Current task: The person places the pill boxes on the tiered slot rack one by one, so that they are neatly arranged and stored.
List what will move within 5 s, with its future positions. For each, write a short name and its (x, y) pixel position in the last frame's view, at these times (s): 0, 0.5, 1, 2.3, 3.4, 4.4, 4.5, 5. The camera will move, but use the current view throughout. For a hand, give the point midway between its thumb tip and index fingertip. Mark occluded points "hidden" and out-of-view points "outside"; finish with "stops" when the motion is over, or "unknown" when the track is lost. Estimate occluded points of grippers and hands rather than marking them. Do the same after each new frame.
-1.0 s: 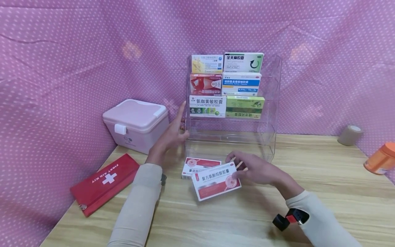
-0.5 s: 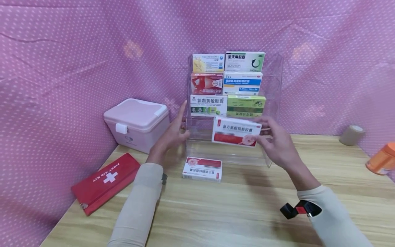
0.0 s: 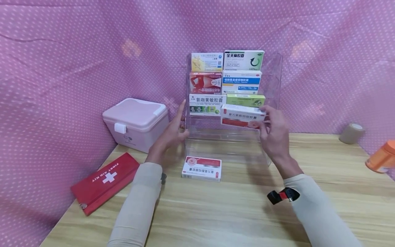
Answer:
red and white pill box: (243, 117) (214, 128) (206, 129) stops
red and white pill box: (202, 168) (202, 168) (202, 168) (202, 169) (203, 172) (231, 128) (240, 123) (249, 121)
right hand: (255, 116) (229, 126) (222, 134) (215, 169) (215, 169) (247, 124) (256, 119) (266, 116)

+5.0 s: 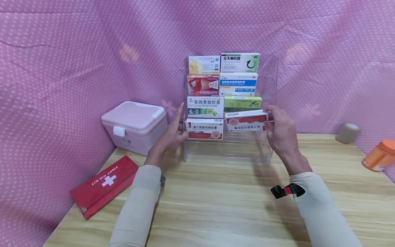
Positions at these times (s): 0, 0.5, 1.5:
red and white pill box: (246, 121) (242, 129) hidden
right hand: (263, 116) (257, 124) unknown

